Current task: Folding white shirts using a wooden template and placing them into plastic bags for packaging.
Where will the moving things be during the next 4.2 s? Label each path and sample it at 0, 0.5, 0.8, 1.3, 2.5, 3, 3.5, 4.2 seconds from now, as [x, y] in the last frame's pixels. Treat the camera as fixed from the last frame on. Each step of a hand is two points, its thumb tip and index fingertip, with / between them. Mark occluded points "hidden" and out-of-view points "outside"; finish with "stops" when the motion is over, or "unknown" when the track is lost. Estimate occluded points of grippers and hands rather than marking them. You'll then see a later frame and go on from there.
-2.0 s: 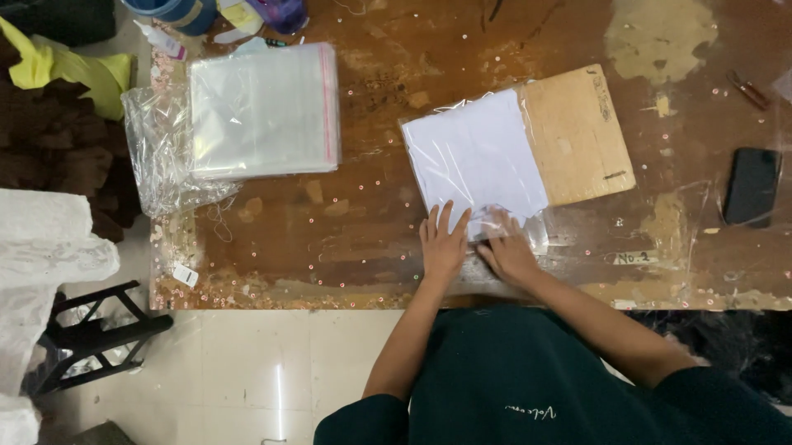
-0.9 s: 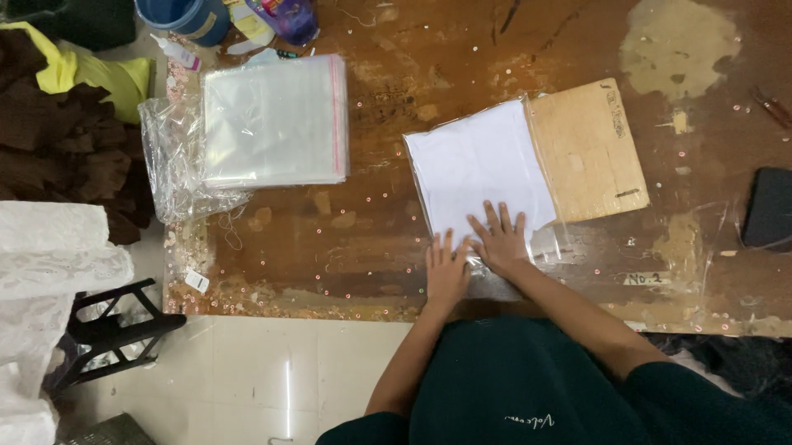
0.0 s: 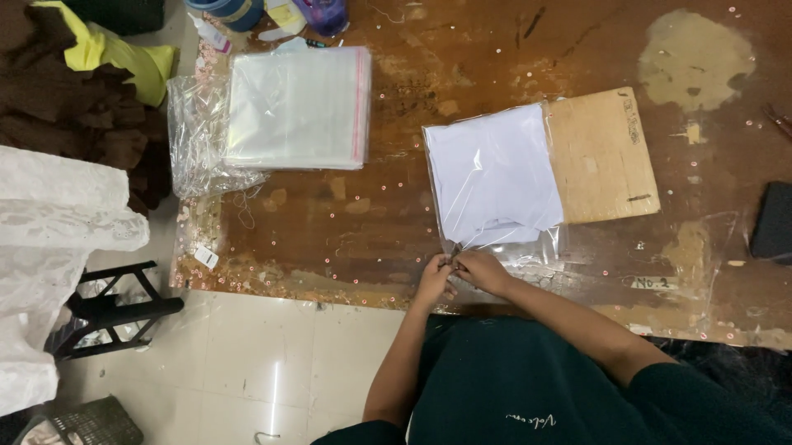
folded white shirt in clear plastic bag: [494, 182] [494, 182] [490, 179] [491, 184] [486, 182] [490, 188] [489, 189] [482, 198]
left hand: [451, 266]/[451, 257] [450, 254]/[456, 258] [445, 247]/[451, 251] [441, 245]/[446, 248] [446, 260]/[446, 252] [442, 240]/[440, 241] [466, 241]/[470, 232] [502, 290]/[499, 264]
right hand: [457, 272]/[459, 268] [458, 277]/[461, 274] [513, 273]/[512, 273] [755, 284]/[757, 277] [565, 247]/[567, 245] [572, 231]/[575, 234] [530, 240]/[529, 233] [551, 212]/[558, 197]

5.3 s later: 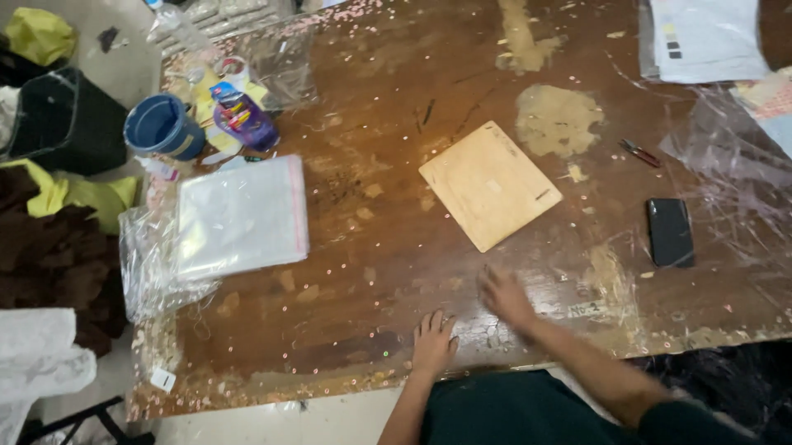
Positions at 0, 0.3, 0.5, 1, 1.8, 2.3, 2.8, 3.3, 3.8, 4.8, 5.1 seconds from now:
white short-sleeved shirt: hidden hidden hidden outside outside outside outside outside outside outside [652, 435]
left hand: [456, 340]/[455, 318] [483, 350]/[473, 316] [492, 359]/[485, 324] outside outside outside outside outside outside outside outside
right hand: [484, 294]/[479, 283] [495, 355]/[480, 331] [495, 358]/[488, 330] outside outside outside outside outside outside outside [600, 359]/[595, 356]

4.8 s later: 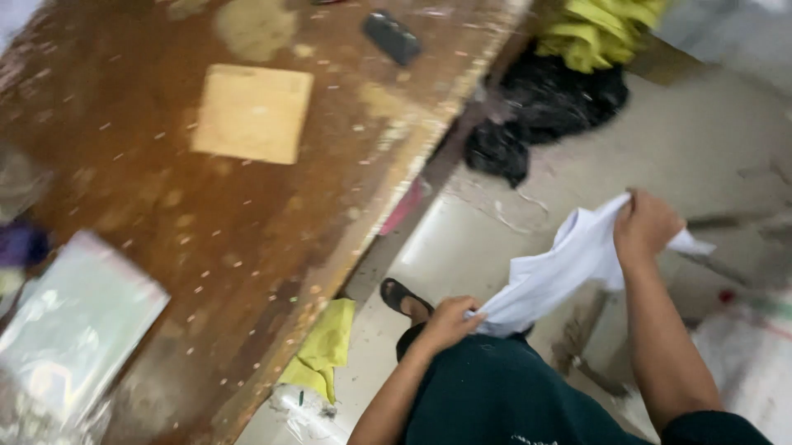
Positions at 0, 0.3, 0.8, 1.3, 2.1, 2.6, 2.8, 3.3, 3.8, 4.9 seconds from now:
wooden folding board: [252, 114] [252, 114] [252, 114] [252, 114] [238, 102] [225, 90] [220, 45] [214, 198] [243, 296] [230, 292]
white short-sleeved shirt: [569, 266] [440, 172] [286, 243] [291, 210] [286, 203] [278, 208] [278, 208] [288, 259] [261, 230] [290, 222]
left hand: [483, 316]/[480, 315] [372, 313]/[371, 313] [247, 355]/[241, 355] [219, 236]/[205, 230] [238, 242]/[221, 237] [257, 283]/[235, 282] [252, 296]/[231, 295] [218, 352]/[207, 347] [218, 355]/[193, 375] [230, 370]/[210, 387]
right hand: [630, 207]/[624, 200] [322, 145]/[315, 146] [285, 235]/[279, 215] [282, 177]/[284, 160] [285, 81]/[288, 71] [253, 67]/[257, 54] [231, 5]/outside [212, 142]/[213, 145] [220, 242]/[228, 229] [368, 240]/[367, 232]

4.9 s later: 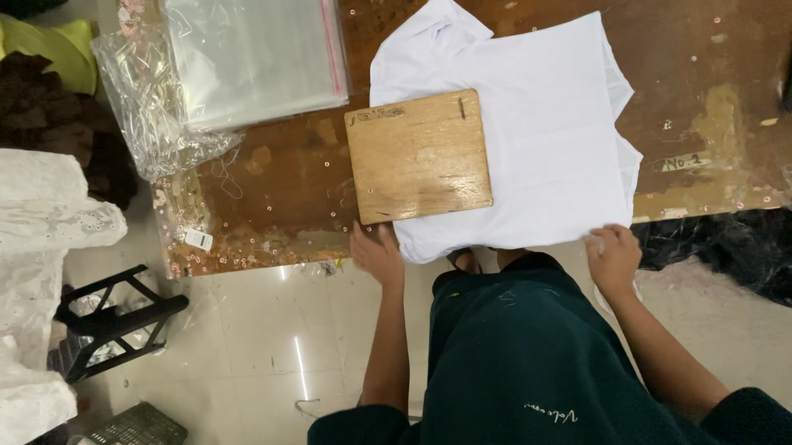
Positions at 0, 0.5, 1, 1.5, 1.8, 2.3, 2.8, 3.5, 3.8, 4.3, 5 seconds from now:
white short-sleeved shirt: [514, 136] [518, 137] [523, 117] [507, 122] [506, 119] [506, 119] [512, 103] [501, 132] stops
left hand: [384, 227]/[354, 223] [435, 257]/[431, 254] [405, 174]/[413, 170] [465, 199]/[462, 178] [467, 198]/[464, 175] [451, 165]/[450, 150] [413, 7]/outside [403, 145]/[410, 145] [441, 129]/[439, 113] [483, 150]/[483, 126] [488, 151]/[482, 130]
right hand: [589, 238]/[598, 231] [600, 229]/[586, 236] [623, 169]/[606, 167] [519, 206]/[522, 180] [656, 172]/[683, 156] [655, 83]/[664, 76] outside [592, 105]/[596, 95] [541, 108]/[548, 83] [686, 68]/[710, 55] [670, 84]/[701, 66]

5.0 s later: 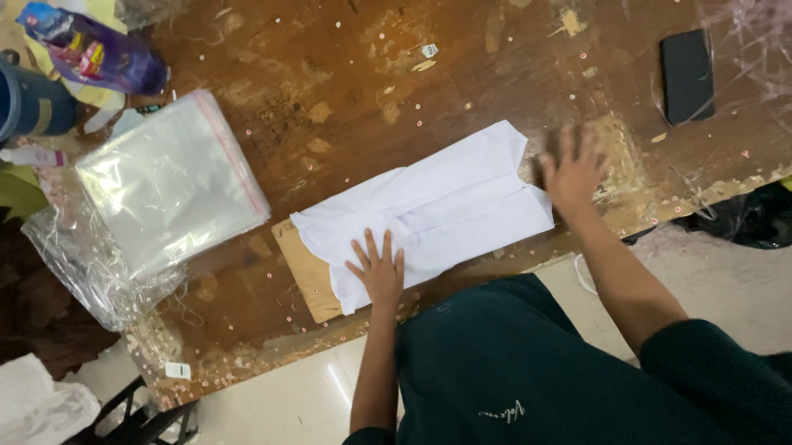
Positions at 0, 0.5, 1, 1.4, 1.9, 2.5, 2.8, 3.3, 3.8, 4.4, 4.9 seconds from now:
white short-sleeved shirt: [427, 216] [427, 216] [427, 216] [427, 216] [427, 216] [427, 216] [427, 216] [427, 216] [405, 226] stops
small thread snips: hidden hidden hidden outside outside [593, 161] [587, 179] [536, 198] [516, 191] [511, 187] [511, 186]
left hand: [400, 250]/[389, 230] [388, 267]/[372, 244] [387, 265]/[373, 244] [479, 222]/[459, 206] [517, 183]/[506, 176] [518, 190]/[509, 178] [513, 196]/[501, 181] [495, 197]/[494, 185] stops
right hand: [541, 157]/[565, 134] [432, 254]/[427, 226] [463, 237]/[458, 209] [649, 38]/[660, 13] [632, 7]/[635, 5] [596, 171]/[599, 165] [581, 187]/[591, 188] [536, 193]/[535, 193] [511, 195]/[516, 189] stops

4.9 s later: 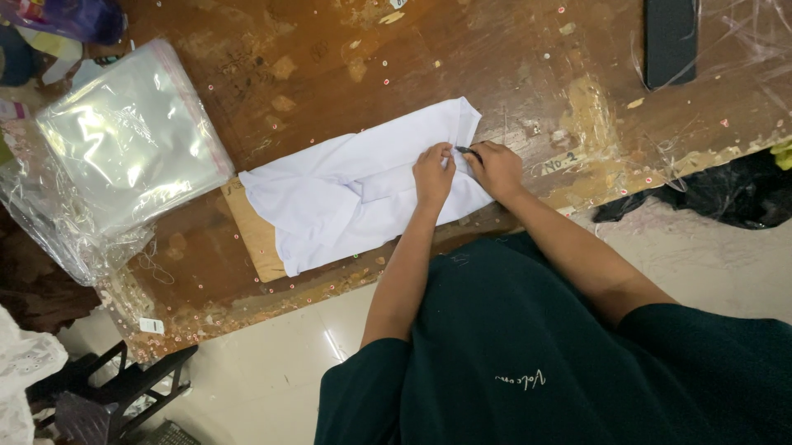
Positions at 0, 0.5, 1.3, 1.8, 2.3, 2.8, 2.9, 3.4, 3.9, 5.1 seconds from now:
small thread snips: [467, 151] [481, 146] [490, 149] [488, 149] [479, 147] [478, 148] [478, 149] [492, 140] [521, 128] [490, 105]
left hand: [449, 159]/[450, 148] [450, 161]/[450, 148] [462, 153]/[463, 152] [457, 146]/[456, 149] [457, 142]/[457, 146] [461, 143]/[460, 145] [461, 143]/[461, 145] [449, 132]/[450, 133] [488, 116]/[480, 107] [479, 97]/[477, 100]
right hand: [465, 157]/[472, 153] [479, 154]/[486, 147] [489, 156]/[497, 144] [486, 157]/[495, 145] [477, 153]/[482, 144] [475, 153]/[478, 149] [474, 153]/[477, 149] [489, 146]/[494, 140] [519, 137]/[527, 129] [488, 118]/[496, 109]

